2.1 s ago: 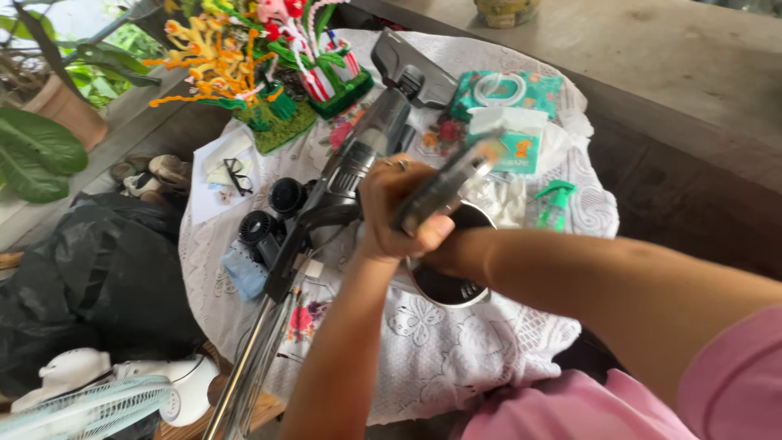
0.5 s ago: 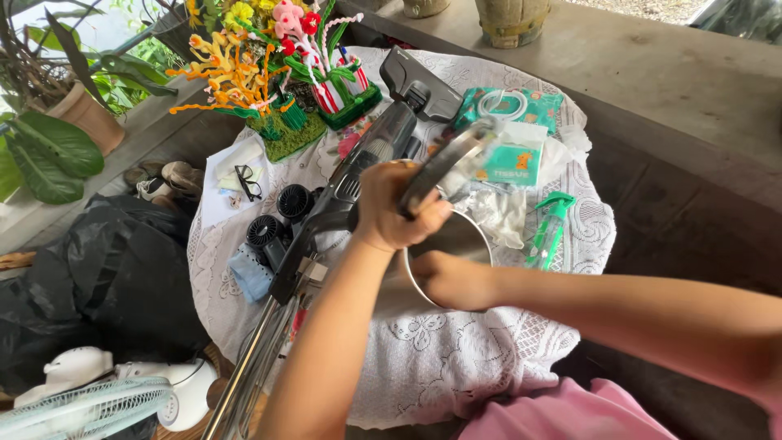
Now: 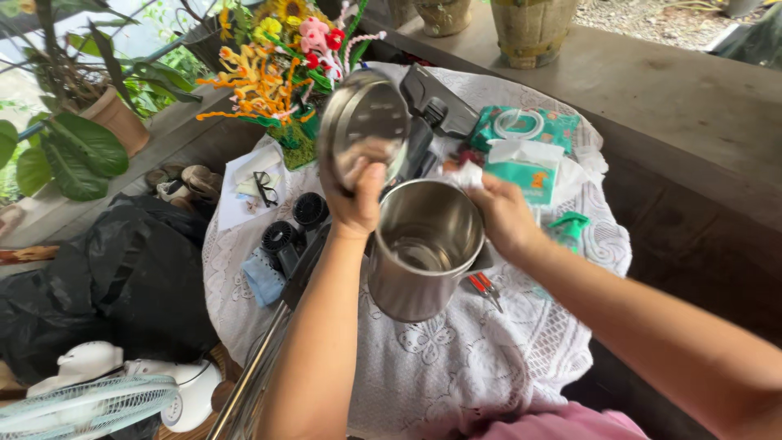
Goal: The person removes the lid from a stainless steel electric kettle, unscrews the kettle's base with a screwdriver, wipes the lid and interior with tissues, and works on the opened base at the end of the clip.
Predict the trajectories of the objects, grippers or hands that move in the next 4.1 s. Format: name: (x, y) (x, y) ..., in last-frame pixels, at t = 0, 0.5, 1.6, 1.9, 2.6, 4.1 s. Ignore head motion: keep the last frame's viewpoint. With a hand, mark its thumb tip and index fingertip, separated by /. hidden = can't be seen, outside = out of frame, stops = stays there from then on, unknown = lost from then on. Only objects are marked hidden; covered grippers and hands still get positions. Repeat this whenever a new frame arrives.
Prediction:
stainless steel electric kettle with hinged lid: (423, 248) (375, 287) (376, 243) (374, 241) (385, 244) (370, 248)
red and silver multi-tool screwdriver: (484, 287) (484, 287) (484, 287) (484, 287) (488, 187) (385, 208)
crumpled white tissue: (462, 176) (442, 262) hidden hidden hidden hidden
left hand: (371, 167)/(357, 142) (283, 192)/(309, 181) (300, 169)/(324, 163) (297, 175)/(311, 166) (292, 189)/(311, 167) (289, 159)/(296, 157)
right hand: (466, 201)/(460, 199) (446, 256)/(441, 249) (508, 223)/(503, 212) (497, 259)/(501, 258) (499, 174)/(466, 185) (372, 189)/(362, 209)

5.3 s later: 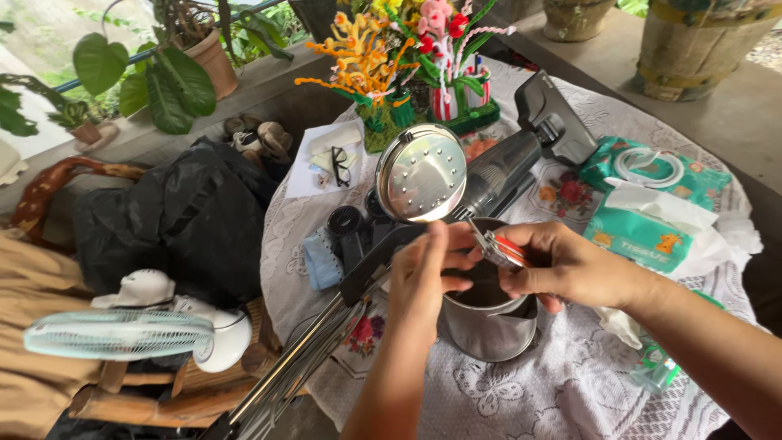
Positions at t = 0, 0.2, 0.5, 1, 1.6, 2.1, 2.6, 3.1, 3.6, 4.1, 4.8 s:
red and silver multi-tool screwdriver: (501, 251) (499, 260) (473, 252) (489, 233) (492, 255) (502, 231) (486, 202) (500, 229) (508, 219) (482, 201) (498, 202)
left hand: (441, 232)/(460, 229) (462, 248)/(467, 225) (451, 248)/(438, 216) (421, 216)/(374, 206) (413, 173)/(419, 174) (412, 174)/(417, 176) (414, 176)/(416, 179) (409, 189)/(408, 180) (420, 190)/(417, 180) (421, 190)/(415, 178) (425, 187)/(428, 187)
right hand: (502, 284)/(491, 271) (494, 266)/(489, 279) (473, 254)/(461, 272) (476, 226)/(468, 244) (477, 211)/(459, 249) (480, 200)/(453, 233) (487, 230)/(504, 198) (503, 214)/(479, 222) (506, 203)/(485, 204) (494, 223)/(480, 179) (485, 206)/(509, 207)

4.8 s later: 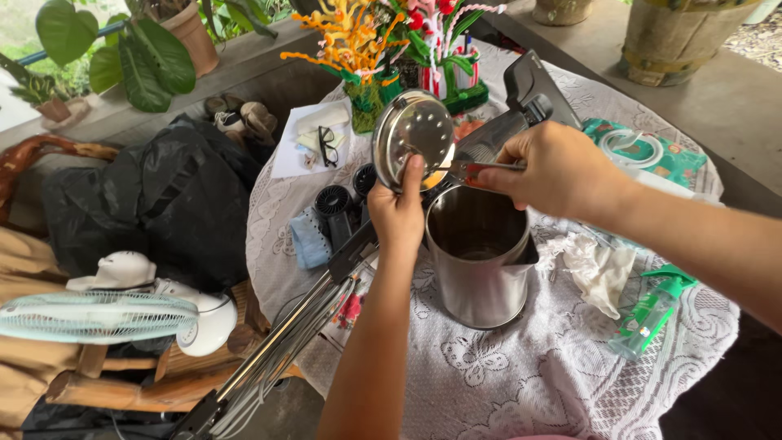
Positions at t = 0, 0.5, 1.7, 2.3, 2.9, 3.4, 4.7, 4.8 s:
red and silver multi-tool screwdriver: (489, 174) (477, 173) (508, 185) (491, 169) (481, 170) (485, 170) (503, 174) (491, 180)
right hand: (476, 178)/(499, 179) (477, 180)/(502, 204) (493, 175)/(495, 199) (502, 182)/(500, 168) (491, 191)/(473, 174) (493, 184)/(502, 180) (507, 196)/(493, 165) (504, 195)/(484, 167)

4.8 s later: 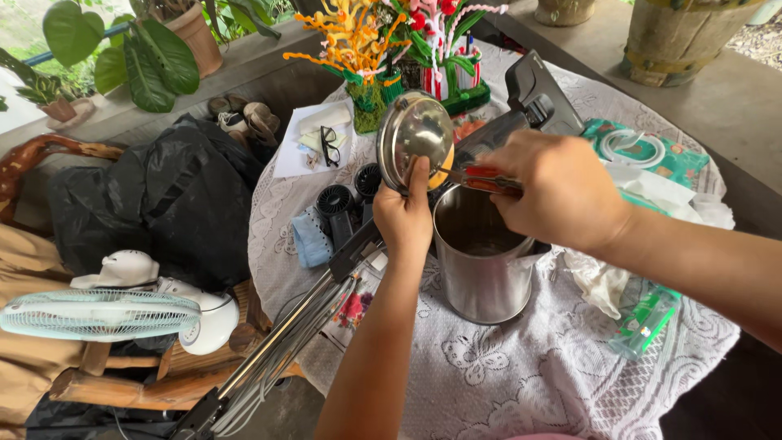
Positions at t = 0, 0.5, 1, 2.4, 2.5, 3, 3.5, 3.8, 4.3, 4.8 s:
right hand: (504, 194)/(484, 166) (506, 182)/(495, 182) (494, 195)/(484, 170) (490, 199)/(514, 160) (487, 208)/(507, 168) (494, 159)/(504, 190) (497, 197)/(488, 162) (500, 199)/(504, 164) (514, 190)/(487, 159) (499, 184)/(494, 168)

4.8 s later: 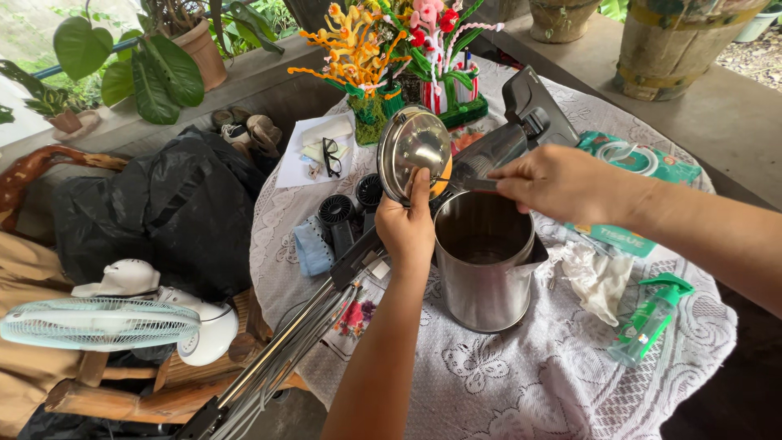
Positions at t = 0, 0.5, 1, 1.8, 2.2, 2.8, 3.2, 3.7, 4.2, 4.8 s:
stainless steel electric kettle with hinged lid: (485, 262) (484, 262) (484, 262) (483, 259) (477, 257) (453, 219) (416, 216) (405, 153) (412, 157) (399, 153)
red and silver multi-tool screwdriver: (484, 185) (491, 182) (494, 181) (547, 193) (520, 204) hidden hidden hidden hidden hidden
left hand: (424, 174)/(420, 171) (423, 173)/(420, 171) (423, 174)/(419, 170) (421, 184)/(416, 181) (406, 195)/(418, 211) (409, 182)/(382, 165) (486, 203)/(433, 186) (530, 212)/(482, 160) (549, 229)/(475, 152) (530, 210)/(468, 146)
right hand: (497, 192)/(492, 178) (495, 195)/(499, 177) (502, 203)/(503, 171) (513, 212)/(528, 205) (514, 227)/(521, 223) (486, 258)/(493, 253) (504, 207)/(470, 213) (461, 204)/(434, 202) (459, 203)/(443, 207) (444, 209)/(434, 206)

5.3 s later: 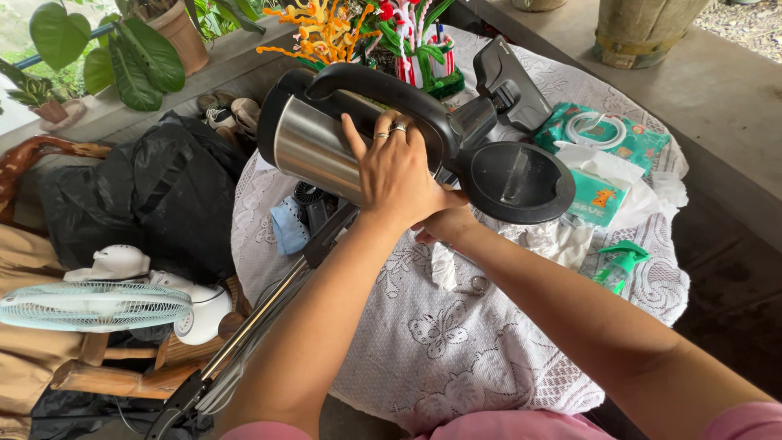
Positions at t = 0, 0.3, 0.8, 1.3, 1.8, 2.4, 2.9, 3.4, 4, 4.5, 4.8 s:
stainless steel electric kettle with hinged lid: (348, 141) (357, 147) (343, 143) (372, 175) (402, 213) (412, 245) (405, 242) (397, 241) (387, 239) (384, 247) (376, 242)
left hand: (470, 195)/(410, 120) (480, 199)/(421, 132) (468, 194)/(403, 122) (346, 125)/(325, 112) (323, 176)/(349, 164) (324, 212)/(375, 203) (303, 209)/(346, 216) (282, 135)/(313, 107) (304, 136)/(344, 106) (288, 114)/(326, 102) (299, 112)/(328, 109)
right hand: (412, 204)/(412, 209) (424, 212)/(427, 204) (484, 188)/(478, 206) (537, 173)/(534, 169) (475, 173)/(481, 170) (469, 177)/(474, 173) (476, 201)/(474, 198) (328, 201)/(272, 113) (327, 179)/(294, 106) (367, 155)/(373, 122) (370, 153)/(377, 133)

